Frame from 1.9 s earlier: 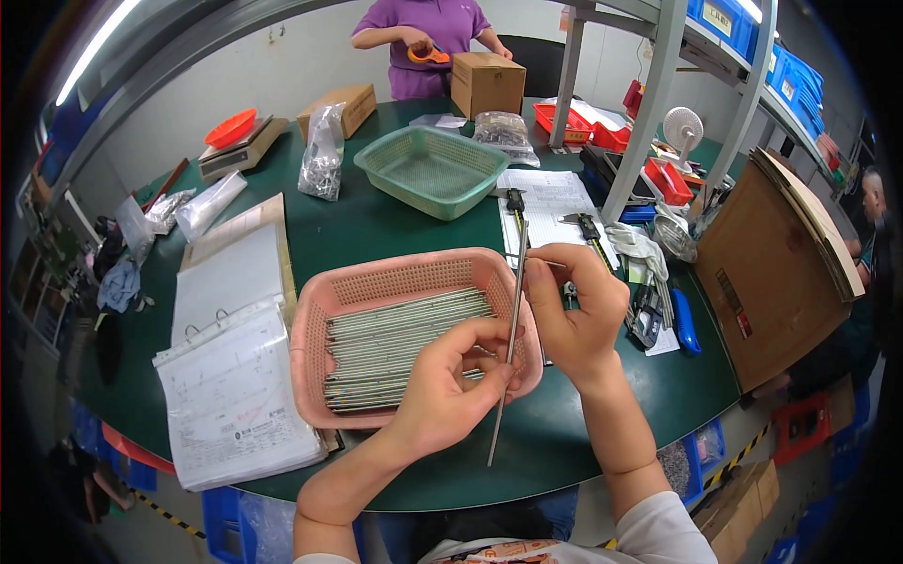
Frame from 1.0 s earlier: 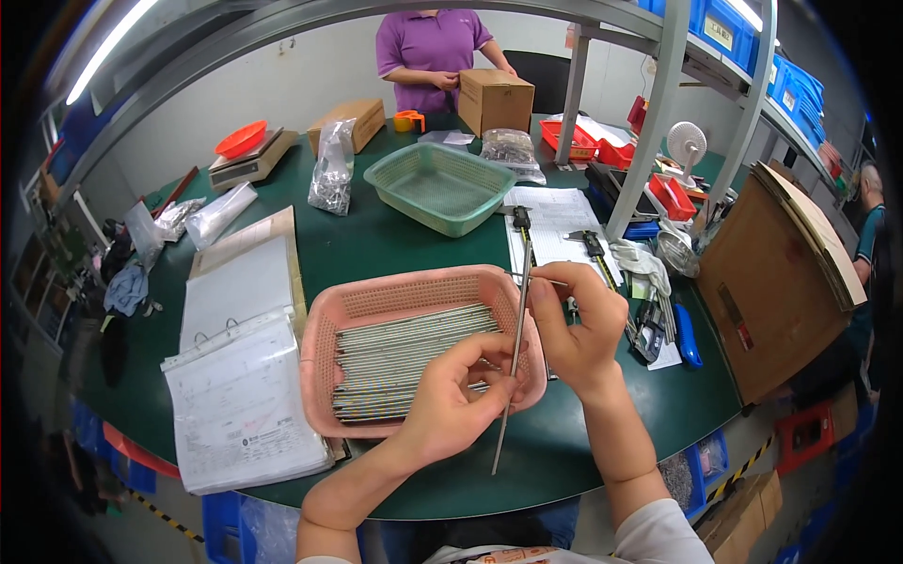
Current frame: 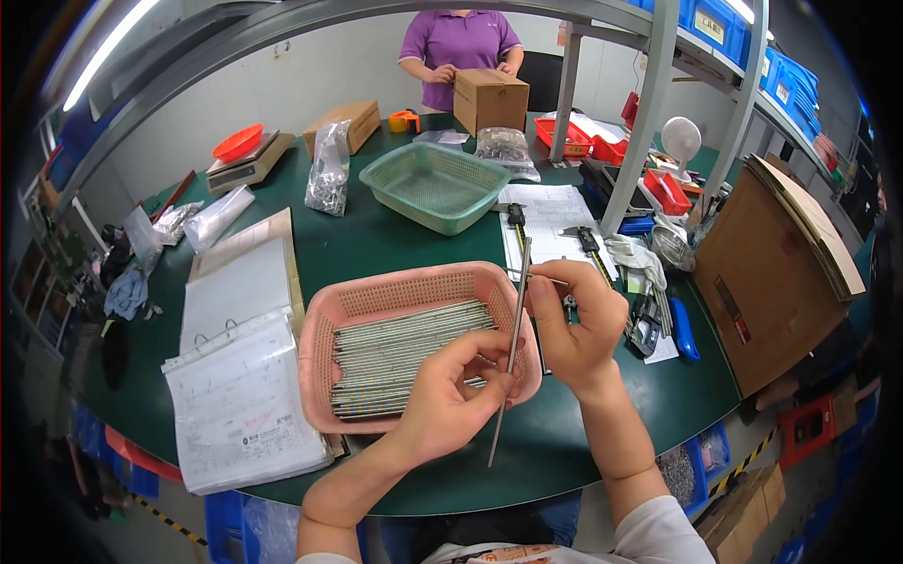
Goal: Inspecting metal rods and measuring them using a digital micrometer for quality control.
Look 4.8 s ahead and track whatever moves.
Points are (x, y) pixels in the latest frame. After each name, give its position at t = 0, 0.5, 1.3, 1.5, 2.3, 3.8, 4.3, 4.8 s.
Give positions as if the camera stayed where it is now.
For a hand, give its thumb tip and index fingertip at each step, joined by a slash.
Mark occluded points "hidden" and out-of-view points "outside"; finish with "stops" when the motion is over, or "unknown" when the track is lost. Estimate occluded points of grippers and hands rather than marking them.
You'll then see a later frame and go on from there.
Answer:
long metal rod: (512, 352) (511, 352) (486, 336) (479, 331) (411, 296) hidden hidden hidden
thin steel pin gauge: (536, 275) (538, 272) (514, 305) (495, 306) (483, 339) (591, 286) (651, 270) (676, 255)
right hand: (534, 279)/(539, 273) (542, 275)/(544, 267) (514, 303)/(520, 303) (505, 308)/(511, 304) (487, 337)/(492, 337) (601, 293)/(603, 284) (663, 273)/(656, 268) (694, 259)/(682, 251)

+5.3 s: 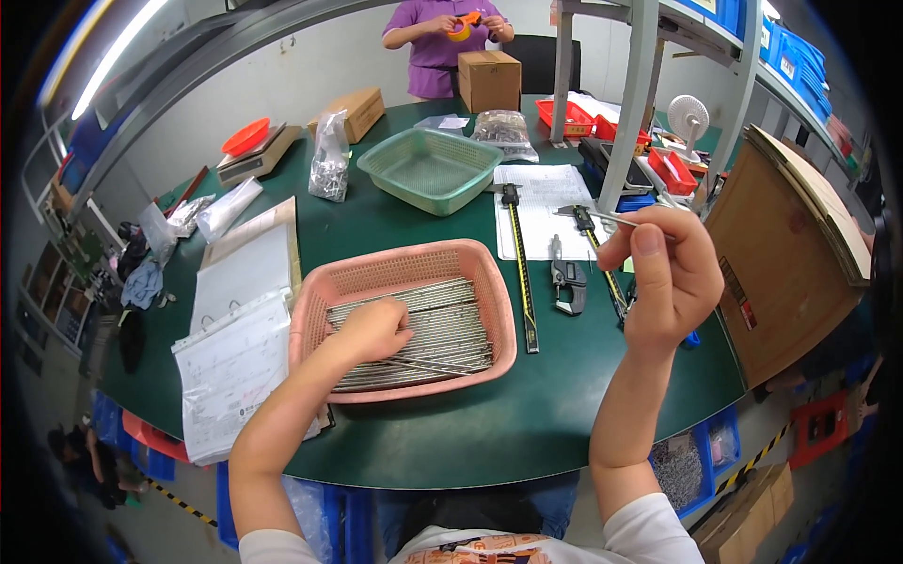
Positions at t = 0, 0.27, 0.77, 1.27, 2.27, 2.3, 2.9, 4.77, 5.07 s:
long metal rod: (401, 358) (406, 348) (406, 349) (400, 359) (422, 312) (425, 321) (455, 281) (476, 311) (477, 311)
thin steel pin gauge: (624, 221) (612, 220) (577, 224) (582, 219) (498, 253) (501, 252) (532, 235) (513, 225) (508, 226)
left hand: (410, 335)/(397, 337) (407, 333)/(400, 328) (408, 335)/(400, 326) (404, 349)/(394, 338) (422, 315)/(422, 308) (423, 324)/(423, 318) (458, 298)/(467, 284) (476, 316)/(491, 299) (475, 317)/(490, 298)
right hand: (645, 224)/(631, 222) (630, 223)/(619, 220) (593, 226)/(587, 226) (598, 222)/(594, 220) (505, 257)/(510, 256) (508, 255)/(515, 254) (536, 232)/(535, 234) (523, 225)/(517, 224) unknown

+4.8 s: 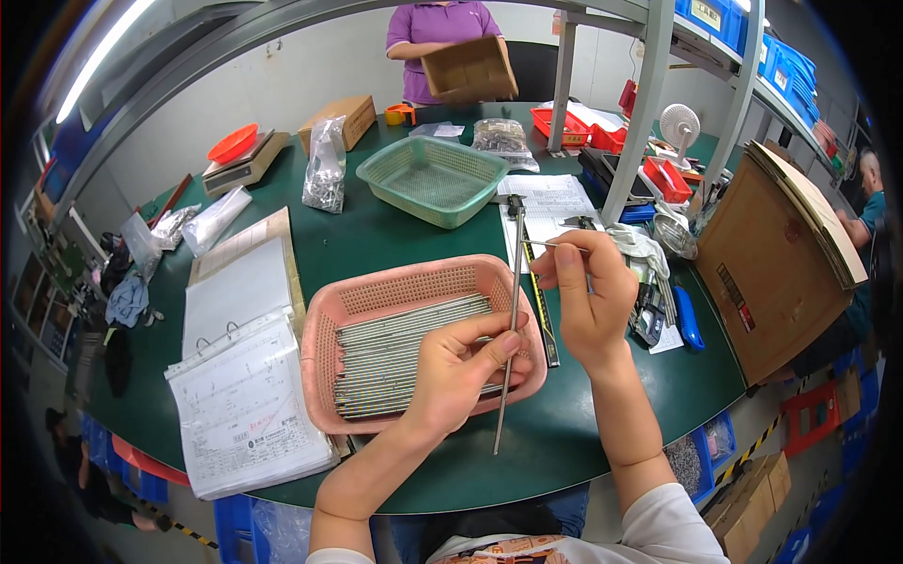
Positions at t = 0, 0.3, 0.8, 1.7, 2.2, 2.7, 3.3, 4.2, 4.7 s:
long metal rod: (512, 331) (513, 332) (522, 333) (533, 338) (503, 337) (496, 323) (485, 308) (486, 315) (443, 297)
thin steel pin gauge: (553, 245) (548, 246) (539, 247) (559, 255) (583, 259) (512, 279) (499, 281) (500, 275) (529, 268)
left hand: (514, 337)/(525, 319) (513, 338)/(524, 318) (525, 343)/(532, 321) (533, 366)/(543, 339) (507, 347)/(503, 291) (497, 335)/(489, 281) (491, 328)/(478, 273) (492, 329)/(476, 274) (443, 296)/(418, 252)

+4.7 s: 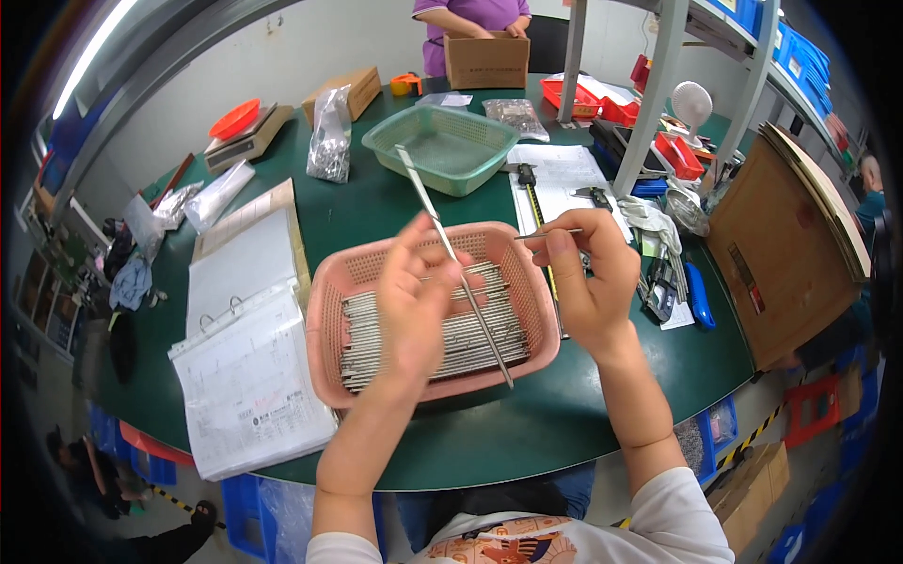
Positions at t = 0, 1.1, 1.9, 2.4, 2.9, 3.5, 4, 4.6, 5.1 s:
long metal rod: (456, 264) (428, 254) hidden hidden hidden hidden hidden hidden hidden
long metal rod: hidden hidden hidden hidden hidden hidden (447, 311) (539, 285) (523, 275)
thin steel pin gauge: (547, 234) (464, 271) (640, 194) (627, 187) (616, 180) (568, 230) (560, 220) (577, 224) (553, 246)
left hand: (456, 262)/(429, 217) (427, 250)/(398, 213) (424, 381)/(446, 323) (418, 337)/(433, 300) (424, 297)/(422, 276) (452, 344)/(453, 333) (460, 311)/(454, 311) (543, 300)/(559, 284) (529, 293)/(548, 274)
right hand: (546, 234)/(551, 229) (476, 290)/(479, 284) (648, 204)/(641, 185) unknown

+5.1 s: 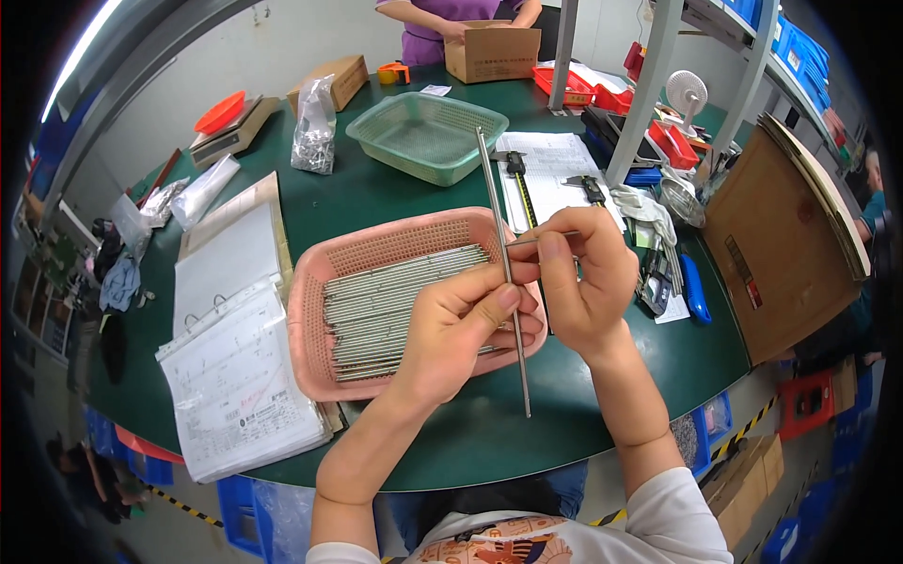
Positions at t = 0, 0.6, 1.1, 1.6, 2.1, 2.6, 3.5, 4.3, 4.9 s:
long metal rod: (508, 271) (435, 240) (408, 238) (363, 228) (349, 233) (350, 235) hidden hidden hidden
thin steel pin gauge: (539, 240) (492, 276) (486, 293) (497, 314) (491, 312) (489, 318) (602, 214) hidden hidden
round steel bowl of vials: (681, 204) (681, 204) (681, 204) (681, 204) (681, 204) (681, 204) (681, 204) (671, 210) (620, 332)
left hand: (515, 290)/(535, 269) (437, 245)/(460, 226) (403, 233)/(428, 208) (350, 223)/(372, 193) (328, 224)/(347, 191) (322, 222)/(344, 194) (393, 318)/(398, 304) (310, 256)/(315, 289) (591, 360)/(602, 345)
right hand: (538, 233)/(544, 231) (508, 269)/(514, 269) (497, 285)/(502, 284) (507, 296)/(512, 298) (502, 297)/(507, 298) (501, 302)/(502, 302) (620, 214)/(611, 209) (687, 226)/(685, 234) (662, 316)/(657, 315)

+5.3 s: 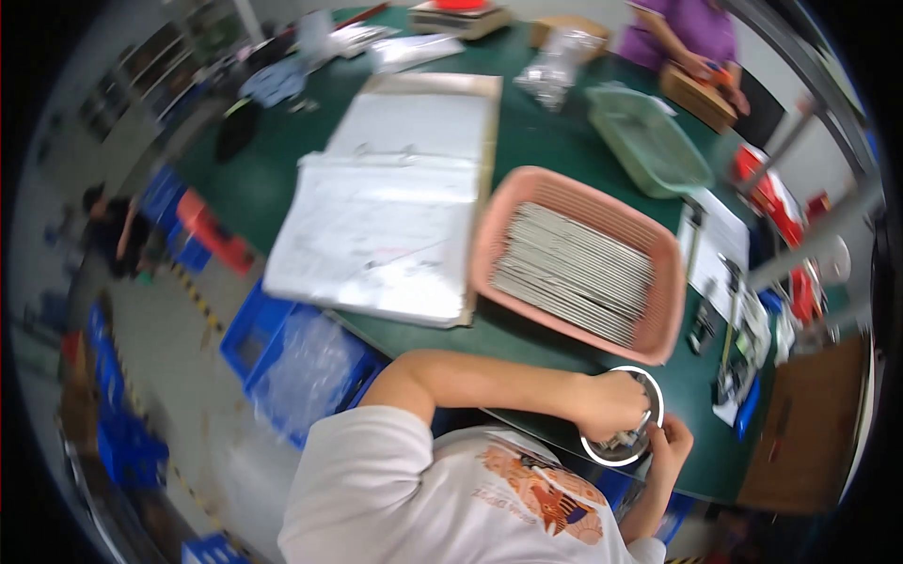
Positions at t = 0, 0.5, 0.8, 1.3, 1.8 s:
small clear plastic vial: hidden hidden (677, 320) (678, 316) (661, 304)
left hand: (611, 427)/(612, 420) (703, 397)/(703, 376) (677, 340)/(691, 301) (653, 335)/(680, 293) (649, 312)/(673, 268)
right hand: (648, 429)/(650, 416) (742, 364)/(725, 378) (735, 318)/(714, 333) (700, 310)/(685, 306) (678, 298)/(682, 298)

